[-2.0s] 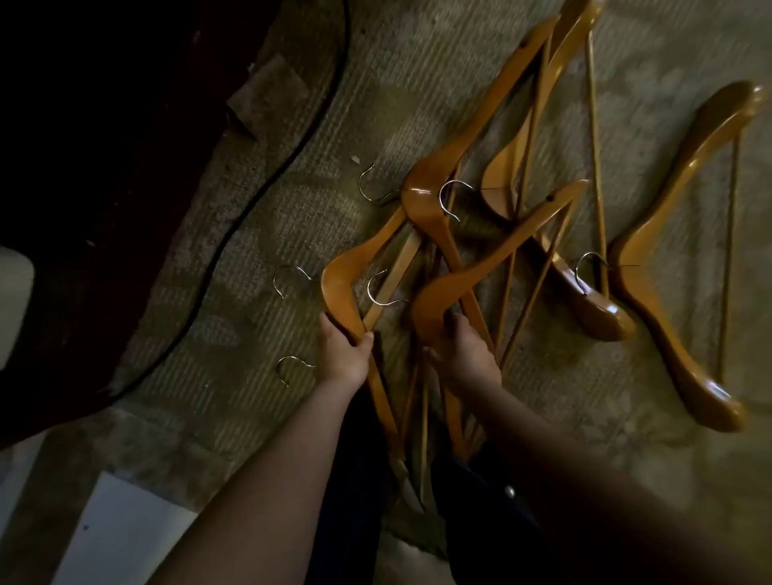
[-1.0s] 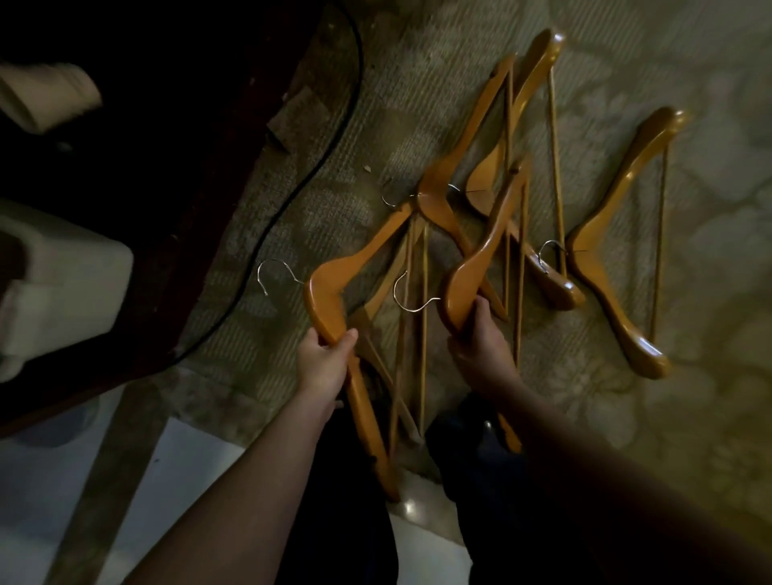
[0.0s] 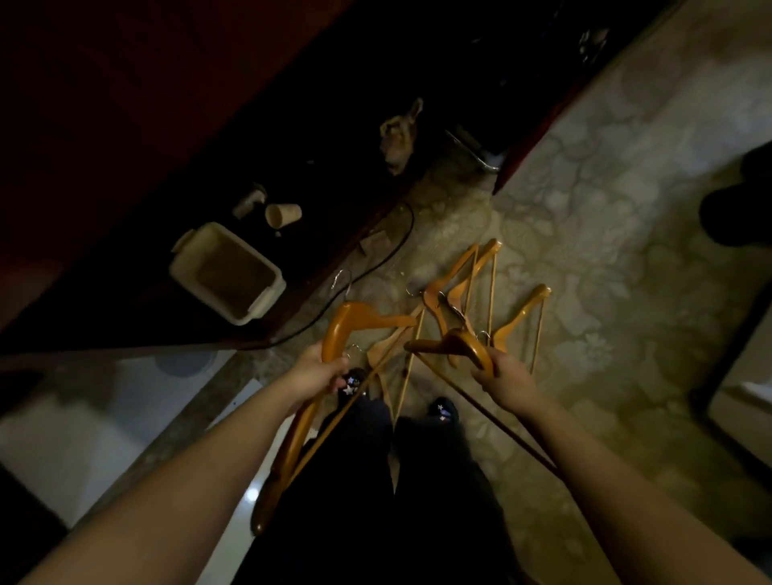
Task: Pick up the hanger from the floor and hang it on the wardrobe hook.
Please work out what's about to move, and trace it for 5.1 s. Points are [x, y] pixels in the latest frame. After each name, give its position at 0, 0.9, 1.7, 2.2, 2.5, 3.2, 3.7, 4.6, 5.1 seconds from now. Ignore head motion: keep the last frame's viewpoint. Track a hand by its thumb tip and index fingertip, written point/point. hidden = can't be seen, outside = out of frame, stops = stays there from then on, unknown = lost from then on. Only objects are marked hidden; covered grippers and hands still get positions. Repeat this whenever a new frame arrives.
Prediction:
slim wooden hanger: [341, 324] outside outside outside outside outside outside outside outside
slim wooden hanger: [462, 345] [460, 450] outside outside outside outside outside outside hidden
left hand: [346, 360]/[349, 357] outside outside outside outside outside outside outside outside
right hand: [476, 371]/[470, 367] [478, 418]/[477, 426] outside outside outside outside outside outside unknown

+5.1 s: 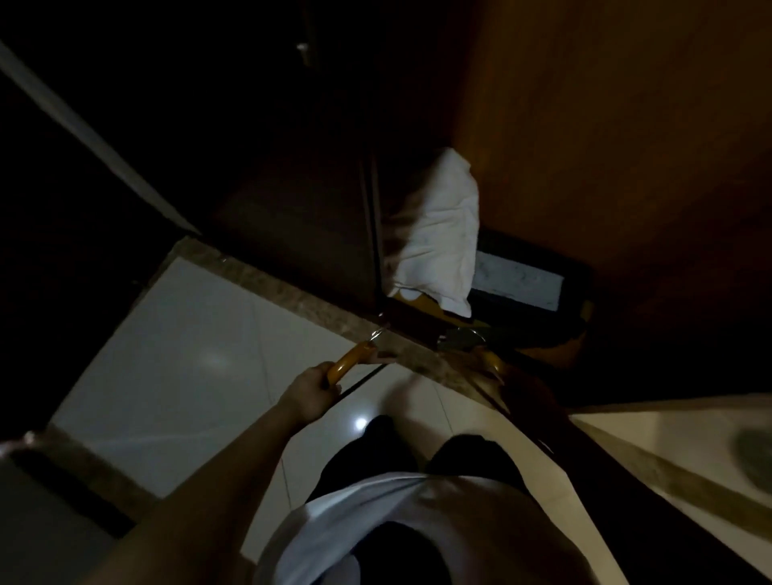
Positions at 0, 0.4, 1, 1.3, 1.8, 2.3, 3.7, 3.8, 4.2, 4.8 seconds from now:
slim wooden hanger: [358, 356] [447, 276] [740, 4] outside hidden hidden hidden hidden hidden hidden
slim wooden hanger: [610, 367] [688, 247] outside outside hidden hidden hidden hidden hidden hidden
left hand: [336, 388]/[341, 379] [431, 298]/[410, 299] [693, 51]/outside outside unknown

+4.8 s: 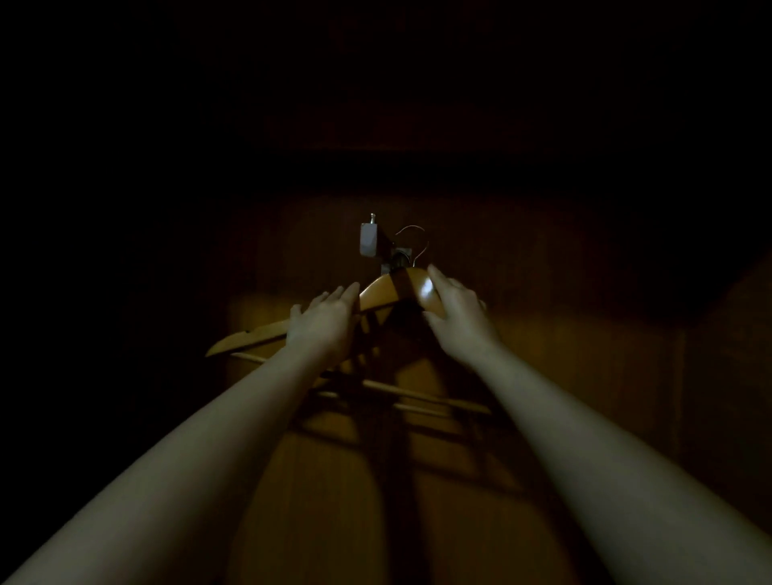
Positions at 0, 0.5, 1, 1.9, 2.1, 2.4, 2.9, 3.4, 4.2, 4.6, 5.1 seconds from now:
slim wooden hanger: [403, 287] [395, 312] [393, 319] hidden hidden hidden hidden hidden hidden hidden hidden
left hand: [356, 319]/[355, 275] [348, 354]/[339, 315] [397, 452]/[397, 398] outside unknown
right hand: [428, 308]/[431, 260] [411, 338]/[413, 289] [421, 418]/[421, 380] outside unknown

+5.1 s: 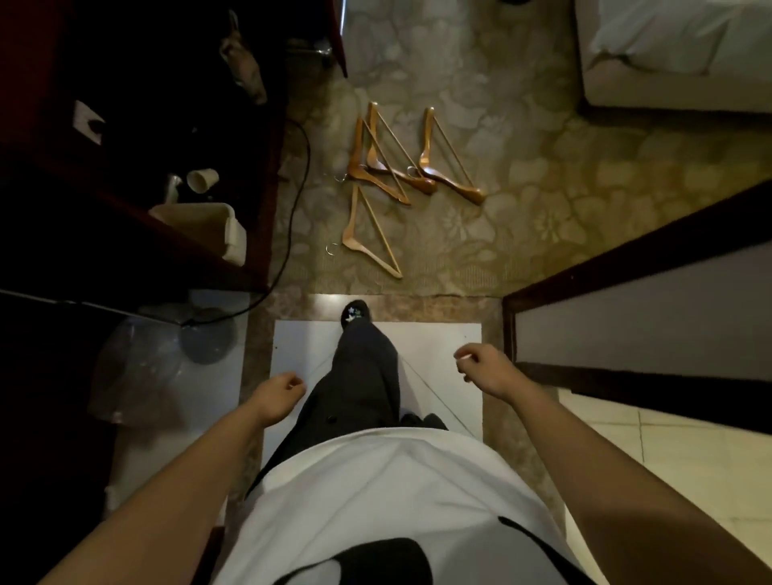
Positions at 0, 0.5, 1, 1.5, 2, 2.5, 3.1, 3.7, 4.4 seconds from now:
reddish wooden hanger: [357, 170] [357, 170] [357, 170] [357, 170] [357, 170] [357, 170] [365, 168] [357, 140] [324, 68]
wide-shouldered wooden hanger: [427, 169] [427, 169] [427, 169] [427, 169] [427, 169] [427, 171] [428, 157] [449, 110] [426, 20]
left hand: [302, 386]/[303, 393] [311, 213]/[310, 224] [446, 126]/[444, 140] [446, 108]/[445, 117] [411, 172]/[402, 177] [394, 187]/[379, 191] [389, 175]/[389, 178] [387, 156]/[389, 156] [359, 99]/[365, 104]
right hand: [460, 361]/[453, 358] [437, 198]/[430, 205] [537, 114]/[528, 127] [497, 93]/[492, 101] [449, 163]/[451, 163] [437, 184]/[442, 173] [437, 171]/[437, 166] [457, 129]/[459, 130] [449, 34]/[452, 38]

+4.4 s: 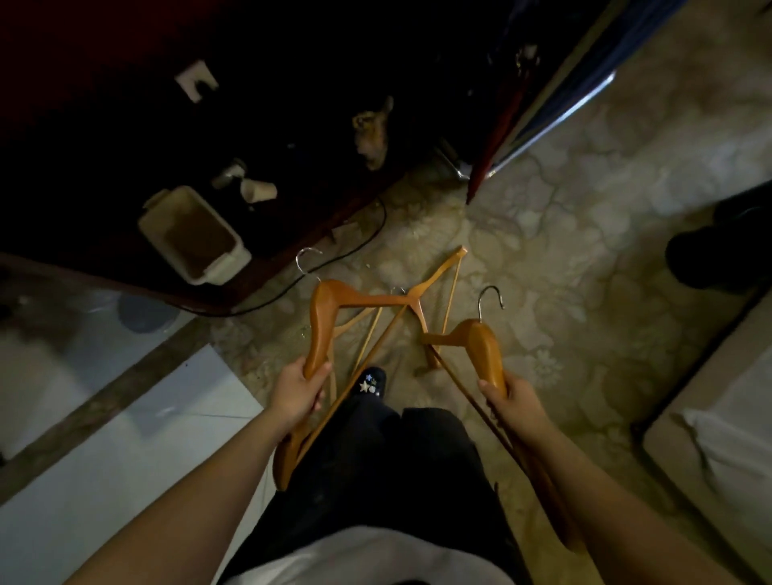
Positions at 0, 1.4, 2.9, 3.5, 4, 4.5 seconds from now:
reddish wooden hanger: [328, 300] outside outside outside outside outside
wide-shouldered wooden hanger: [479, 338] [338, 431] outside outside outside outside
left hand: [327, 362]/[325, 373] outside outside outside outside outside
right hand: [480, 381]/[479, 387] [373, 428]/[384, 428] outside outside outside outside

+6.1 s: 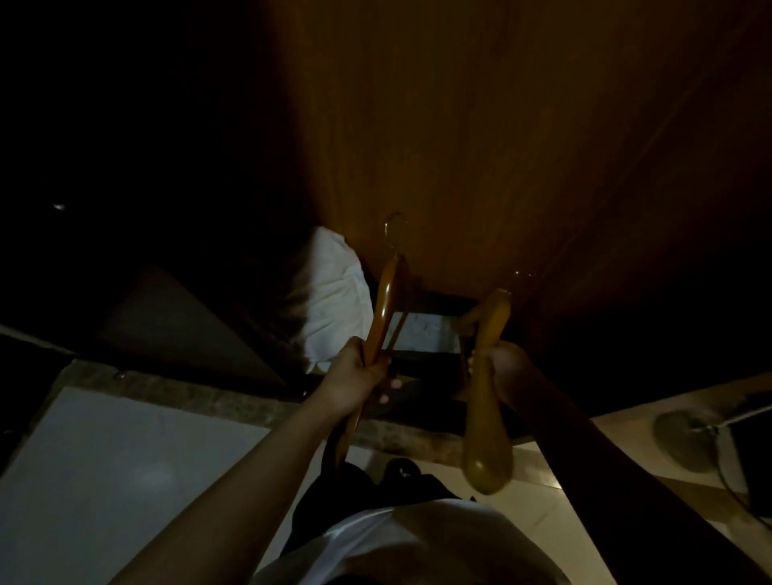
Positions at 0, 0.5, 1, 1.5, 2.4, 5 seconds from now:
reddish wooden hanger: [393, 277] [403, 232] [355, 120] outside outside outside
wide-shouldered wooden hanger: [496, 314] [449, 272] [382, 181] [391, 77] [616, 8] outside
left hand: [388, 357]/[382, 351] [404, 331]/[390, 314] [320, 292]/[312, 238] [246, 244]/[256, 170] [279, 53]/[275, 53] outside
right hand: [476, 354]/[470, 353] [403, 303]/[407, 295] [377, 245]/[405, 219] [407, 133]/[457, 69] [622, 56]/outside unknown

